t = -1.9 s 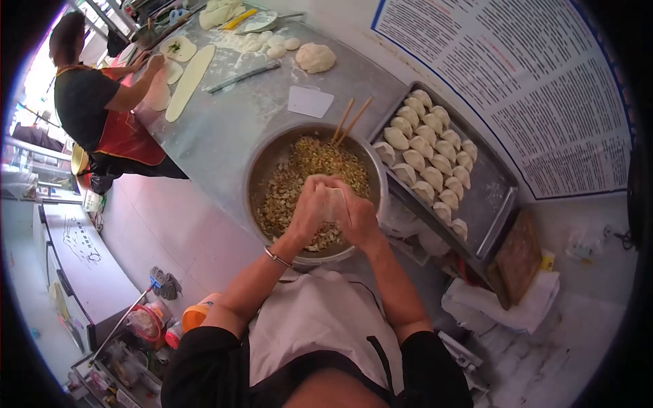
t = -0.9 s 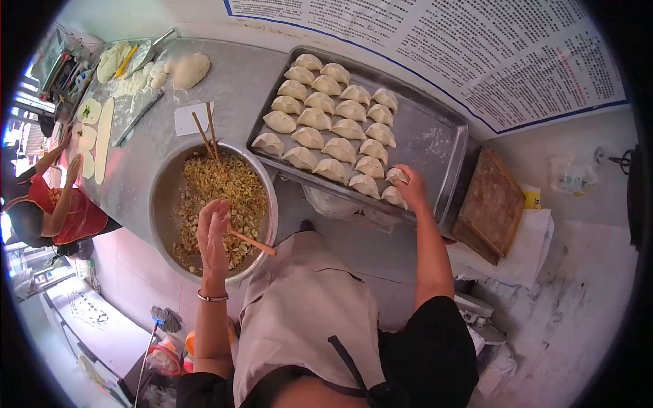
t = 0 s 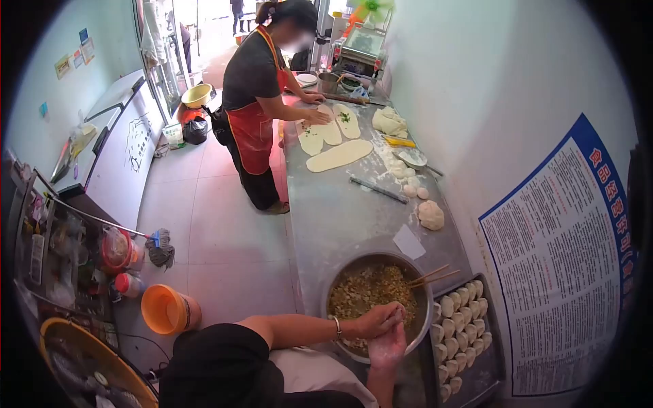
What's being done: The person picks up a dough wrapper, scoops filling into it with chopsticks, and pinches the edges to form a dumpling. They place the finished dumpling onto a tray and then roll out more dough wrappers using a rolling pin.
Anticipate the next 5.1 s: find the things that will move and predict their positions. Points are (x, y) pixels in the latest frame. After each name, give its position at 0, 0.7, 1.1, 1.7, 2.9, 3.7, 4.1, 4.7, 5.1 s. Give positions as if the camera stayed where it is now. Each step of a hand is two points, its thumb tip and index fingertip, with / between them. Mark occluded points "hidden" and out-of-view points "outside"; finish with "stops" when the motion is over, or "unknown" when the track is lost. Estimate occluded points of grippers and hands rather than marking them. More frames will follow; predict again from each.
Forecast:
metal rolling pin: (379, 190) (379, 190) (379, 190) (379, 190) (356, 198) (359, 202) (344, 217) stops
small round dough piece: (410, 191) (410, 191) (410, 191) (410, 191) (410, 191) (410, 191) (370, 205) (338, 199) (337, 202)
left hand: (400, 318)/(401, 314) (384, 284)/(383, 293) (378, 309)/(384, 316) (340, 203)/(347, 204) (338, 187)/(348, 185) (350, 187)/(358, 183) (369, 200)/(372, 195) (343, 196)/(346, 198) (347, 196)/(346, 198)
right hand: (403, 324)/(396, 309) (357, 307)/(369, 297) (365, 310)/(378, 309) (358, 217)/(367, 211) (407, 172)/(409, 174) (351, 197)/(357, 193) (337, 212)/(349, 207) (342, 208)/(357, 208) (345, 204)/(361, 205)

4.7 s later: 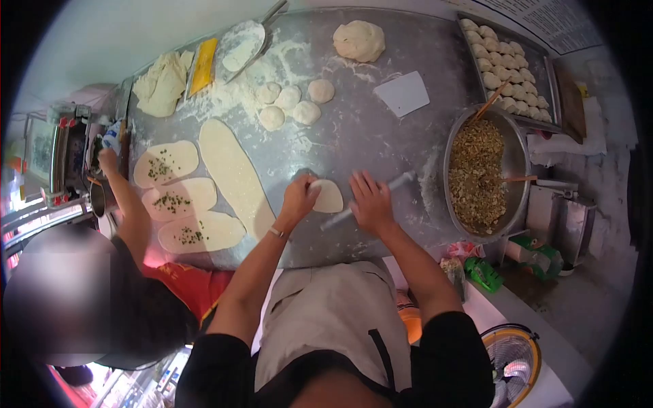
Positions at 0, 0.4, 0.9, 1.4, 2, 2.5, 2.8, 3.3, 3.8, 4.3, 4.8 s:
metal rolling pin: (367, 201) (363, 194) (367, 210) (366, 209) (355, 184) (370, 216) (375, 208) (369, 207) (364, 197) (356, 191) (352, 193)
small round dough piece: (325, 196) (330, 197) (326, 201) (327, 200) (328, 190) (378, 112) stops
small round dough piece: (306, 112) (306, 112) (306, 112) (306, 112) (306, 112) (304, 115) (331, 192) (336, 212) (332, 198) (329, 198) (326, 200)
left hand: (325, 191)/(324, 182) (323, 184)/(322, 182) (323, 193)/(324, 187) (320, 194)/(321, 186) (327, 197)/(322, 186) (313, 109)/(307, 102) (335, 182)/(331, 173) (334, 203)/(333, 196) (326, 210)/(320, 207) (328, 199)/(324, 194) (324, 202)/(320, 200)
right hand: (349, 196)/(351, 172) (343, 190)/(348, 166) (353, 207)/(355, 181) (352, 207)/(353, 182) (332, 177)/(339, 148) (363, 228)/(358, 217) (360, 215)/(361, 189) (352, 204)/(353, 180) (346, 197)/(348, 171) (334, 175)/(338, 150) (331, 178)/(334, 152)

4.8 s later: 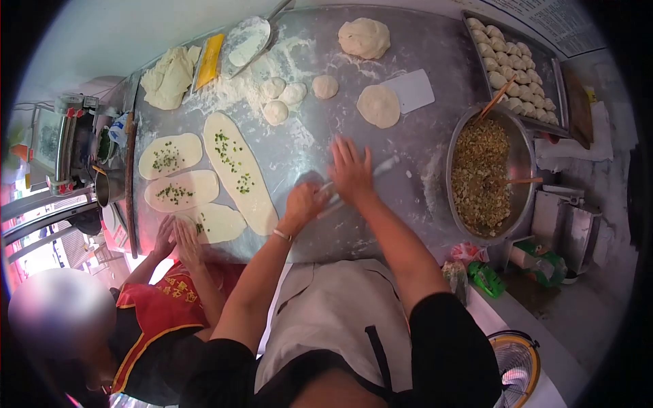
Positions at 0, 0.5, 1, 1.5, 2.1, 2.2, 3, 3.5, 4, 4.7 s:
metal rolling pin: (353, 189) (350, 193) (365, 222) (372, 205) (356, 182) (357, 176) (351, 188) (348, 189) (349, 198) (364, 212)
small round dough piece: (328, 196) (323, 198) (364, 139) (377, 85) stops
small round dough piece: (324, 87) (324, 87) (324, 87) (343, 196) (331, 199) (330, 200) (325, 197) (320, 198) (320, 206) (362, 89)
small round dough piece: (293, 94) (293, 94) (293, 94) (293, 94) (293, 94) (293, 94) (293, 94) (293, 94) (293, 94) (318, 144)
left hand: (324, 197)/(321, 195) (315, 199)/(314, 193) (345, 123)/(343, 122) (341, 188)/(341, 172) (331, 192)/(327, 190) (329, 188)/(325, 186) (326, 200)/(325, 196) (317, 200)/(317, 197) (311, 205)/(313, 200) (315, 94)/(311, 90)
right hand: (332, 173)/(336, 147) (332, 183)/(336, 156) (363, 233)/(357, 220) (358, 211)/(360, 185) (336, 168)/(338, 143) (332, 162)/(335, 137) (332, 182)/(334, 157) (327, 181)/(330, 157) (328, 192)/(330, 165) (359, 228)/(353, 217)

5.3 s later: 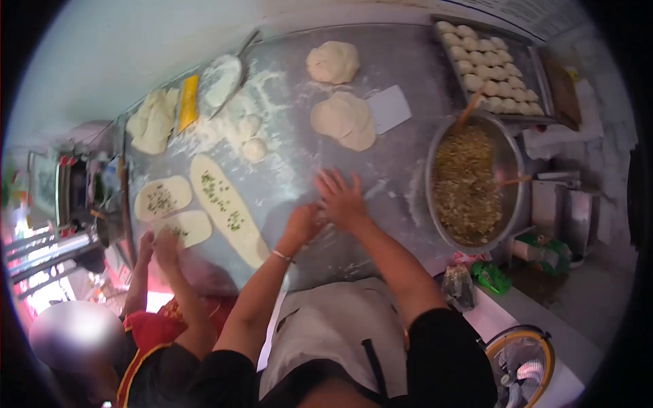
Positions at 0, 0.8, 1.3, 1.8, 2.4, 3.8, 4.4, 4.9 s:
metal rolling pin: (345, 208) (355, 234) (349, 231) (343, 230) (350, 241) (353, 233) (339, 220) (339, 223)
small round dough piece: (324, 215) (317, 234) (320, 234) (315, 237) (323, 160) (320, 131) stops
small round dough piece: (254, 149) (254, 149) (254, 149) (254, 149) (254, 149) (307, 232) (312, 230) (313, 227)
left hand: (325, 222)/(323, 215) (304, 232)/(304, 229) (304, 234)/(306, 229) (299, 236)/(303, 228) (294, 154)/(291, 152) (298, 226)/(300, 223) (307, 232)/(306, 229) (304, 234)/(303, 228)
right hand: (322, 204)/(322, 180) (338, 234)/(335, 211) (335, 231)/(333, 207) (330, 229)/(330, 205) (350, 255)/(341, 244) (339, 238)/(336, 214) (321, 213)/(319, 188) (319, 219)/(318, 193)

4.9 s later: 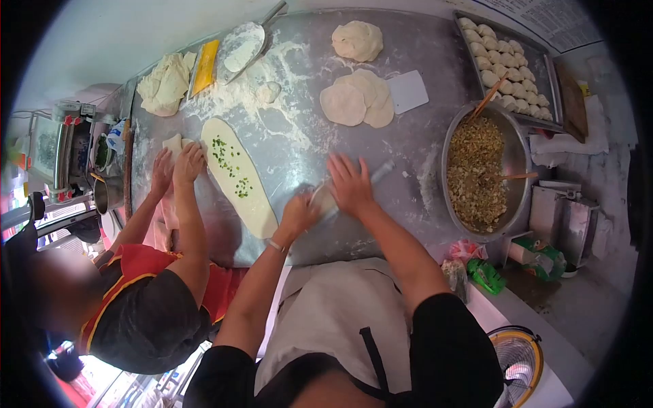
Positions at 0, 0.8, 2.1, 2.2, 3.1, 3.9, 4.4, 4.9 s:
metal rolling pin: (352, 197) (362, 206) (366, 211) (355, 186) (364, 211) (340, 181) (308, 129) (308, 129)
small round dough piece: (323, 200) (350, 101) (350, 101) (350, 101) (350, 101) (350, 101) (358, 120) (379, 177)
small round dough piece: (267, 93) (269, 94) (323, 206) (323, 194) (330, 216) (294, 195) (305, 234) (352, 260)
left hand: (315, 206)/(314, 200) (264, 90)/(256, 80) (309, 201)/(311, 199) (319, 198)/(318, 196) (314, 216)/(318, 211) (270, 196)/(277, 177) (291, 239)/(294, 214) (343, 262)/(347, 243)
right hand: (332, 191)/(333, 164) (358, 217)/(352, 208) (346, 214)/(346, 189) (333, 191)/(335, 166) (346, 217)/(345, 194) (331, 187)/(322, 175) (355, 131)/(355, 109) (435, 236)/(433, 223)

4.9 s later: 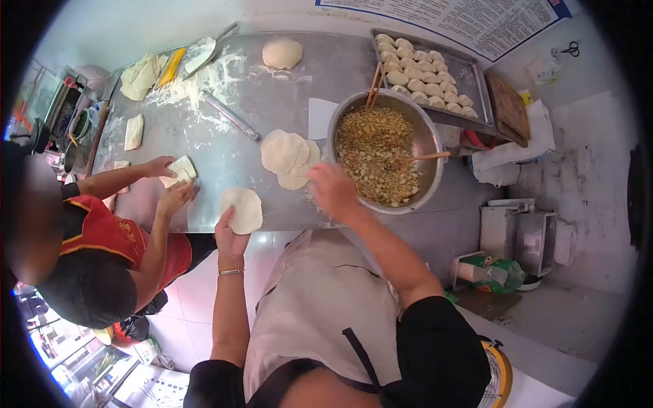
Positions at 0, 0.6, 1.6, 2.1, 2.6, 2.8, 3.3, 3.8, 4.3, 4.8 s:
wooden spoon: (430, 156) (420, 155) (400, 178) (402, 185) (368, 140) (394, 171) (393, 176) (411, 192) (421, 184) (408, 160)
small round dough piece: (241, 210) (311, 213) (343, 247) (344, 252) (371, 254) (374, 256) (377, 239) (377, 232) (378, 207) (378, 202)
left hand: (230, 207)/(238, 194) (309, 221)/(305, 204) (338, 252)/(331, 233) (342, 259)/(333, 242) (369, 263)/(356, 249) (373, 264)/(361, 250) (378, 244)/(368, 231) (373, 236)/(366, 225) (366, 213)/(362, 200) (363, 210)/(368, 190)
right hand: (315, 187)/(311, 174) (428, 158)/(421, 154) (416, 174)/(401, 172) (423, 174)/(406, 176) (396, 142)/(378, 139) (414, 156)/(398, 159) (413, 169)/(399, 171) (420, 189)/(407, 188) (436, 185)/(422, 181) (429, 162)/(416, 157)

